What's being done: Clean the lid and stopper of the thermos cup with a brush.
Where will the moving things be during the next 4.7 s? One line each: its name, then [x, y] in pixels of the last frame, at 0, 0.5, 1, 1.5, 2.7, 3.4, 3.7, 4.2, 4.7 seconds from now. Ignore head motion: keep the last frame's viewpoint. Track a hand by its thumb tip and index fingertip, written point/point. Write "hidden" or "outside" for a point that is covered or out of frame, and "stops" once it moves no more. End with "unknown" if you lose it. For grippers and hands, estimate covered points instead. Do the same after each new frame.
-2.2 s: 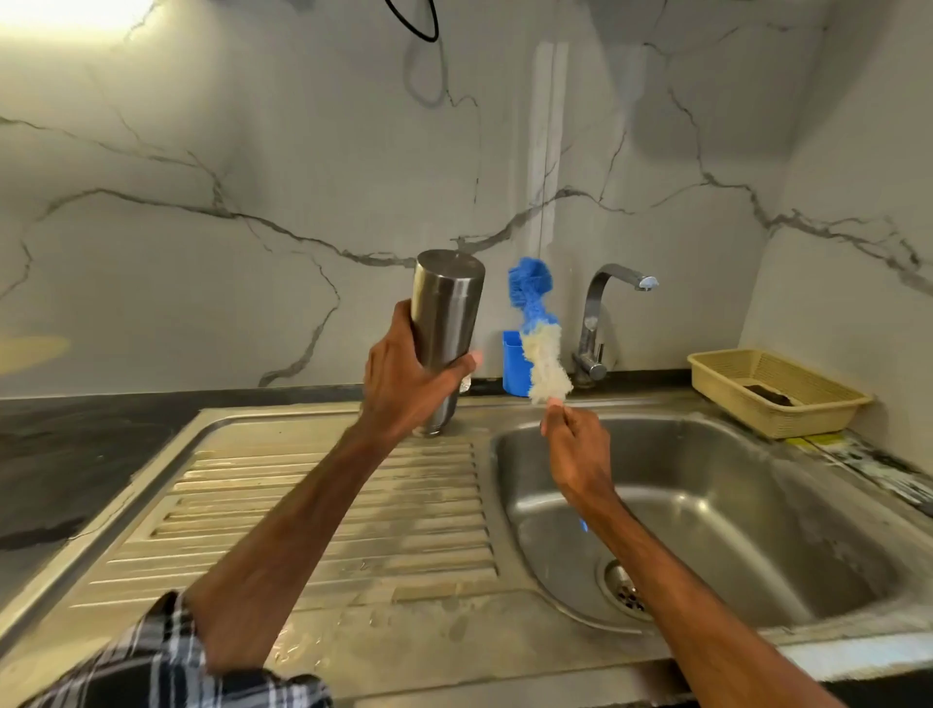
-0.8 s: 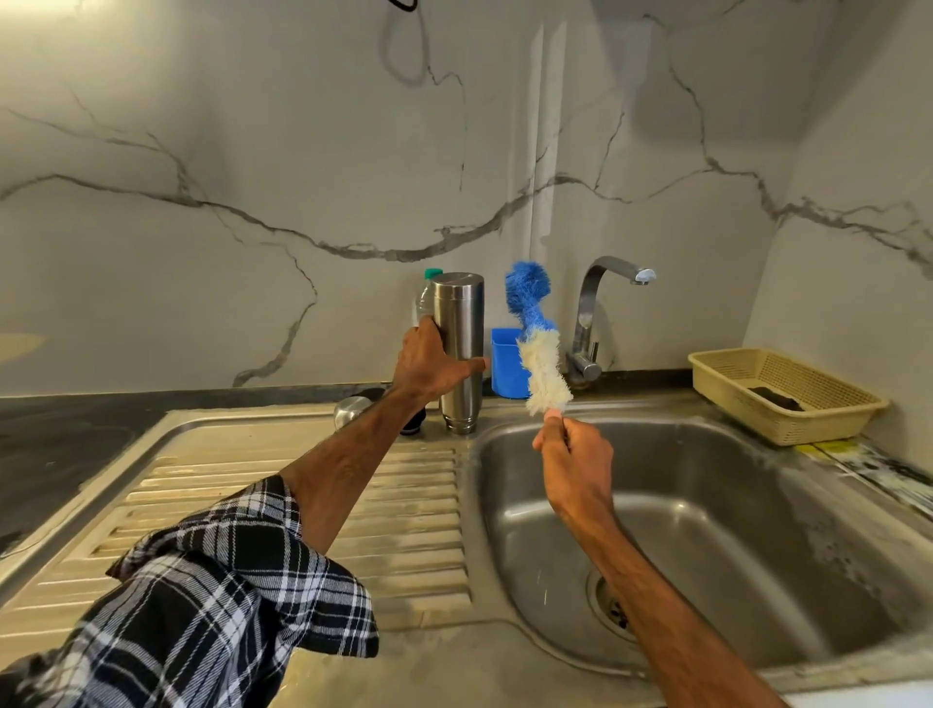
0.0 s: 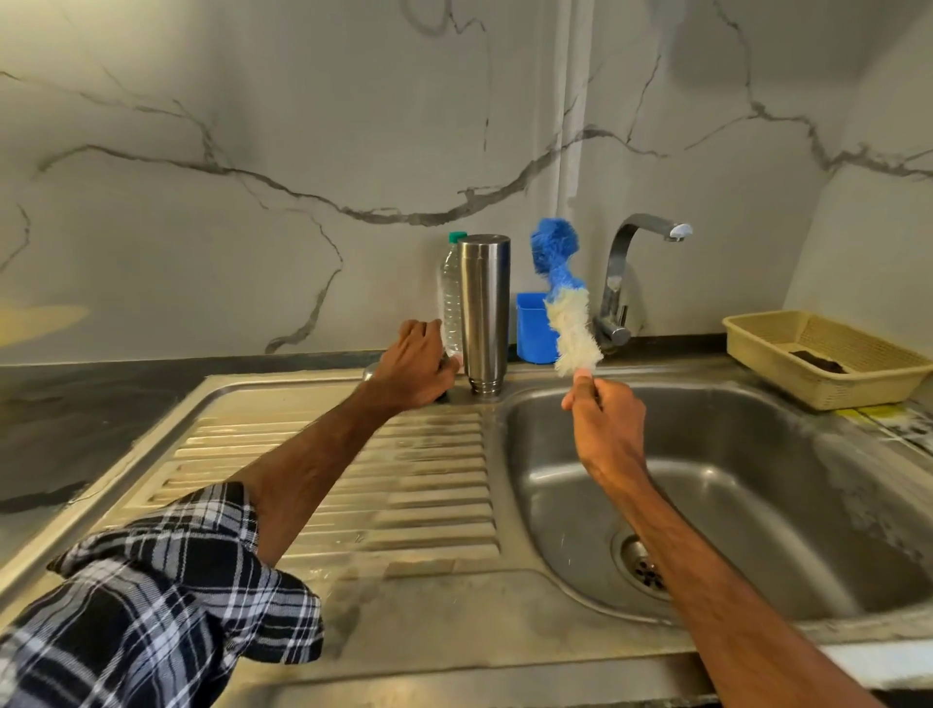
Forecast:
blue and white bottle brush: [577, 346] [585, 344] [582, 375] [527, 374] [503, 413] [510, 393] [501, 406] [502, 402] [516, 421]
black thermos stopper: [439, 382] [438, 380] [507, 408] [487, 398] [439, 382] [475, 413] [461, 402] [459, 372] [482, 389]
left hand: [458, 353]/[438, 328] [439, 396]/[440, 361] [521, 422]/[507, 394] [496, 415]/[485, 384] [472, 397]/[458, 365] [506, 425]/[496, 394] [476, 401]/[475, 405] [476, 398]/[441, 365] [495, 420]/[467, 375]
right hand: [583, 369]/[568, 398] [590, 367]/[574, 396] [594, 410]/[575, 431] [556, 417]/[531, 448] [532, 451]/[522, 486] [537, 432]/[529, 470] [524, 445]/[511, 483] [508, 447]/[492, 458] [527, 465]/[526, 447]

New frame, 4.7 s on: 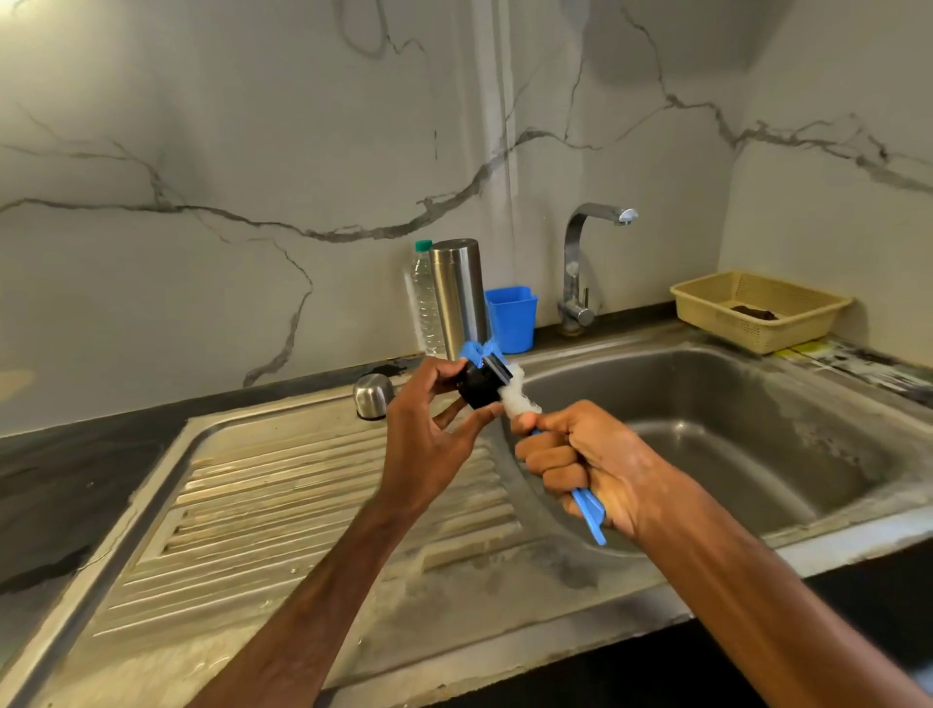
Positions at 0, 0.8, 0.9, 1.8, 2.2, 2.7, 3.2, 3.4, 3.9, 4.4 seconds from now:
blue and white bottle brush: [519, 404] [549, 391] [552, 395] [531, 392] [536, 391] [528, 384] [535, 382] [535, 383] [534, 385] [557, 404]
black thermos stopper: [483, 381] [514, 380] [516, 387] [509, 414] [508, 408] [464, 385] [463, 387] [460, 385] [459, 379] [494, 381]
left hand: [499, 408]/[465, 372] [508, 400]/[508, 372] [504, 399]/[518, 383] [485, 438]/[501, 387] [503, 443]/[495, 383] [474, 399]/[453, 366] [475, 400]/[450, 369] [470, 399]/[445, 363] [471, 393]/[448, 361] [497, 405]/[487, 358]
right hand: [535, 442]/[534, 425] [562, 429]/[565, 430] [563, 424]/[569, 439] [547, 422]/[552, 432] [558, 424]/[561, 438] [553, 405]/[556, 438] [557, 402]/[562, 433] [555, 399]/[560, 430] [552, 399]/[555, 428] [583, 434]/[574, 459]

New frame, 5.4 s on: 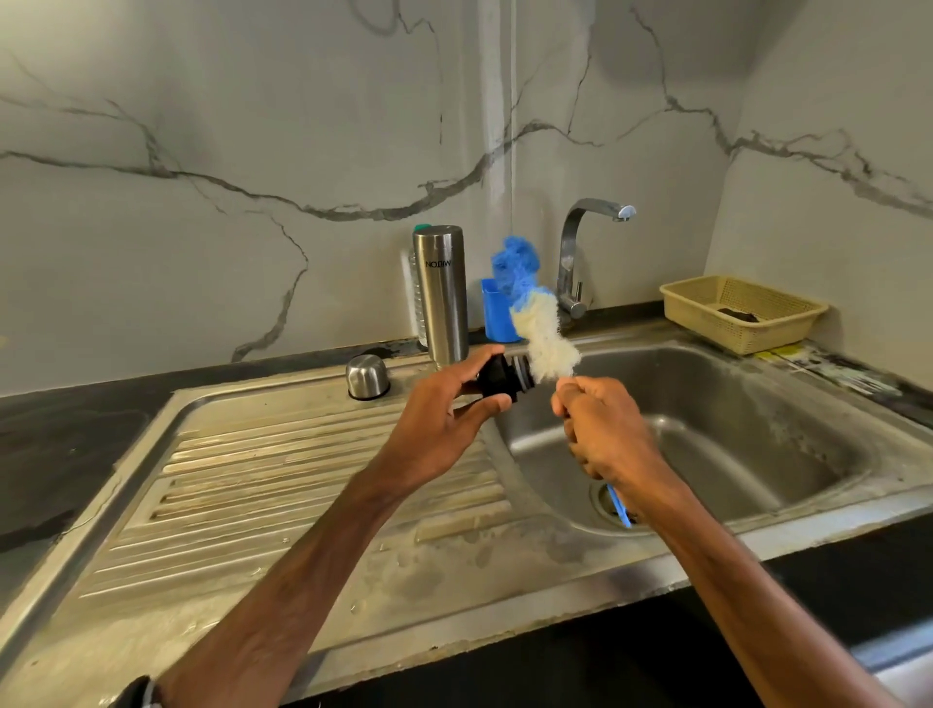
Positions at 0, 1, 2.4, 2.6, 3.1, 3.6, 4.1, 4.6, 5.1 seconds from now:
blue and white bottle brush: [551, 355] [545, 380] [557, 367] [542, 387] [550, 385] [544, 381] [561, 371] [568, 363] [518, 372]
black thermos stopper: [503, 377] [504, 397] [509, 389] [495, 386] [499, 374] [495, 381] [522, 392] [498, 375] [480, 376]
left hand: [507, 396]/[498, 345] [515, 416]/[509, 364] [515, 405]/[505, 355] [503, 401]/[493, 351] [508, 391]/[510, 351] [502, 395]/[511, 356] [526, 414]/[522, 364] [495, 381]/[499, 368] [492, 380]/[494, 367]
right hand: [566, 390]/[556, 417] [564, 410]/[558, 446] [567, 400]/[555, 430] [558, 418]/[551, 450] [560, 415]/[552, 446] [559, 406]/[548, 438] [570, 405]/[557, 425] [580, 391]/[554, 418] [538, 400]/[515, 433]

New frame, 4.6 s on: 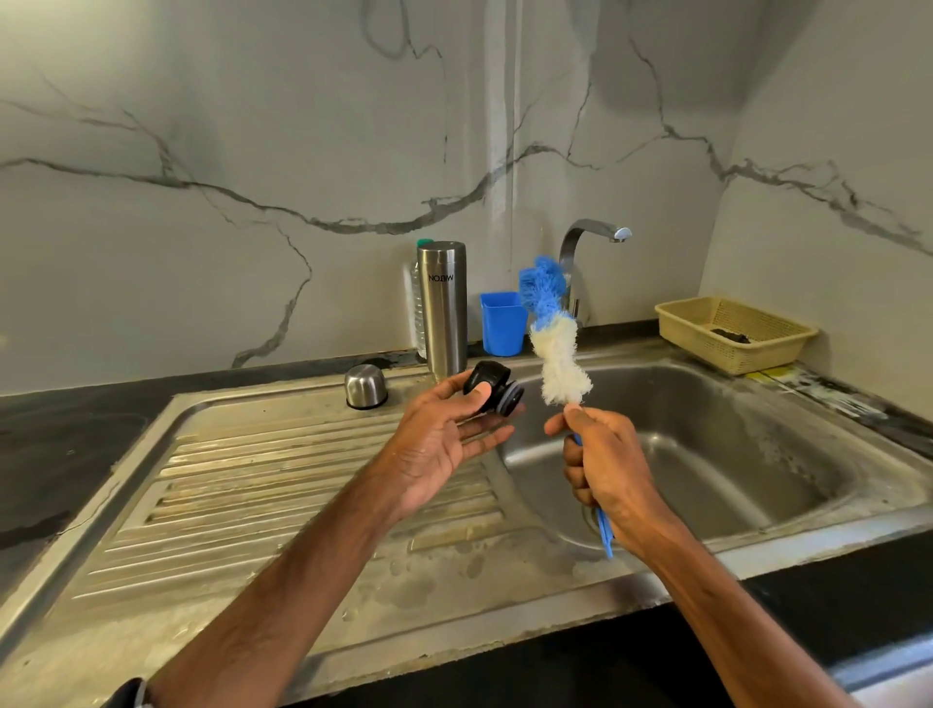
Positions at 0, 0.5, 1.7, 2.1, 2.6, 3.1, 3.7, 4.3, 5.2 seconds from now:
blue and white bottle brush: [563, 378] [514, 386] [504, 429] [513, 410] [501, 423] [488, 415] [513, 436] [503, 424] [489, 425]
black thermos stopper: [494, 388] [476, 388] [436, 376] [452, 390] [437, 381] [425, 377] [446, 375] [438, 371] [427, 371]
left hand: [491, 394]/[496, 381] [488, 392]/[490, 380] [460, 391]/[429, 356] [469, 394]/[458, 374] [452, 379]/[453, 366] [435, 365]/[443, 357] [444, 363]/[450, 354] [439, 364]/[443, 353] [423, 362]/[436, 361]
right hand: [573, 405]/[548, 432] [532, 413]/[509, 445] [523, 460]/[515, 484] [527, 443]/[518, 477] [526, 452]/[523, 495] [514, 440]/[518, 487] [539, 463]/[541, 508] [525, 455]/[525, 500] [509, 450]/[505, 496]

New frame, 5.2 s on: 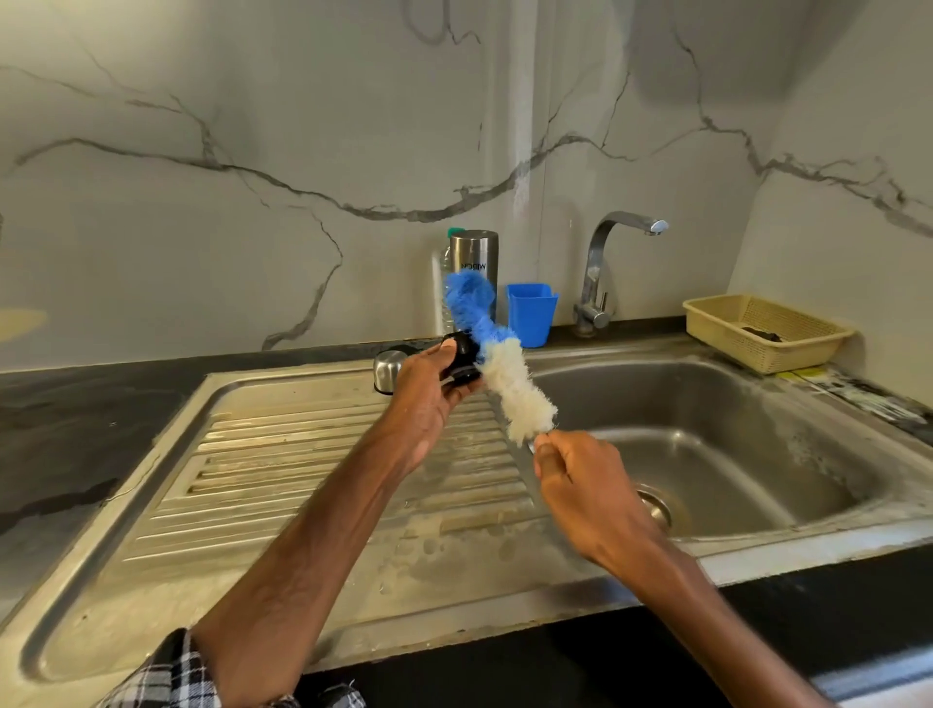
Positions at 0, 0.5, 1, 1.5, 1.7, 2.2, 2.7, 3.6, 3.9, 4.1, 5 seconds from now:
blue and white bottle brush: [526, 412] [533, 393] [538, 398] [544, 393] [537, 405] [540, 396] [546, 410] [543, 412] [538, 416] [558, 393] [568, 398]
black thermos stopper: [461, 358] [473, 355] [472, 351] [481, 355] [474, 358] [480, 346] [482, 362] [487, 366] [473, 360] [500, 361] [516, 375]
left hand: [458, 348]/[469, 348] [472, 349]/[480, 346] [477, 346]/[479, 339] [473, 350]/[480, 342] [465, 351]/[476, 338] [491, 349]/[498, 341] [487, 364]/[479, 350] [512, 370]/[504, 358] [488, 361]/[481, 353] [507, 368]/[501, 348] [508, 390]/[520, 354]
right hand: [545, 437]/[542, 481] [549, 428]/[550, 470] [553, 430]/[551, 474] [559, 424]/[558, 467] [558, 437]/[557, 480] [553, 425]/[548, 466] [567, 445]/[567, 486] [565, 447]/[558, 484] [554, 453]/[550, 493] [567, 427]/[565, 464] [574, 428]/[570, 464]

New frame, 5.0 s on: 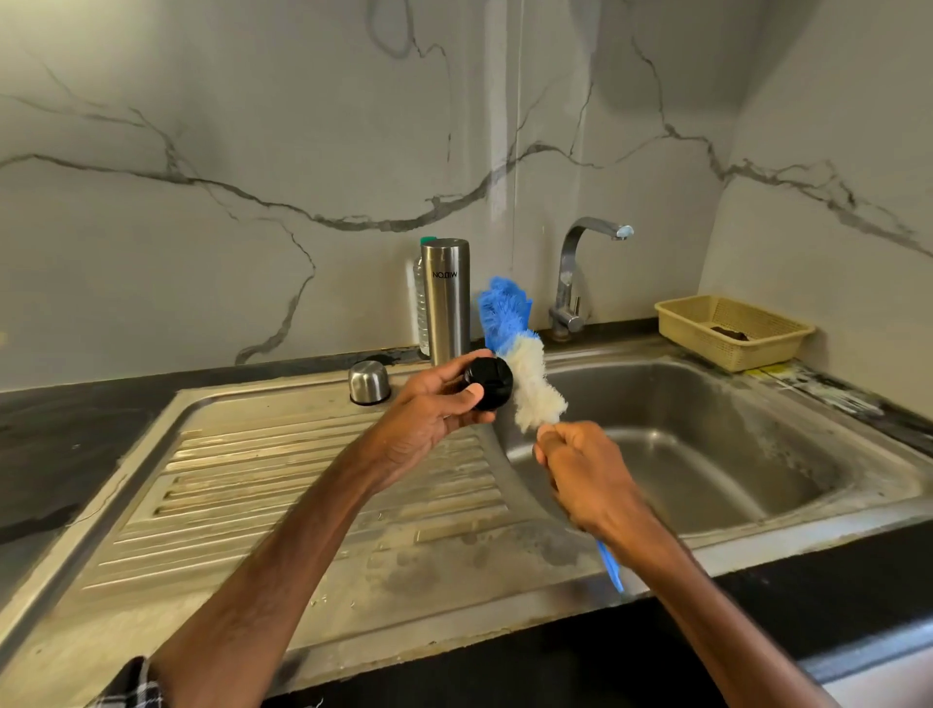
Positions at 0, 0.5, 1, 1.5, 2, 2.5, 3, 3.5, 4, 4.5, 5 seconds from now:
blue and white bottle brush: [536, 403] [527, 431] [516, 397] [505, 398] [490, 422] [497, 386] [502, 411] [511, 409] [520, 329] [550, 353] [557, 339]
black thermos stopper: [487, 382] [463, 375] [463, 373] [446, 378] [430, 383] [447, 374] [443, 375] [446, 352] [501, 365] [508, 368] [507, 376]
left hand: [479, 397]/[490, 361] [465, 386]/[463, 344] [473, 391]/[466, 346] [470, 388]/[451, 354] [464, 394]/[446, 369] [471, 387]/[446, 356] [468, 390]/[447, 352] [467, 360]/[451, 332] [504, 386]/[490, 344] [516, 383]/[493, 334] [504, 375]/[493, 349]
right hand: [544, 433]/[539, 469] [540, 454]/[542, 500] [527, 430]/[522, 467] [522, 426]/[527, 469] [512, 446]/[514, 493] [510, 409]/[514, 451] [515, 438]/[518, 481] [523, 438]/[524, 471] [528, 337]/[501, 375] [528, 364]/[512, 366] [520, 387]/[520, 357]

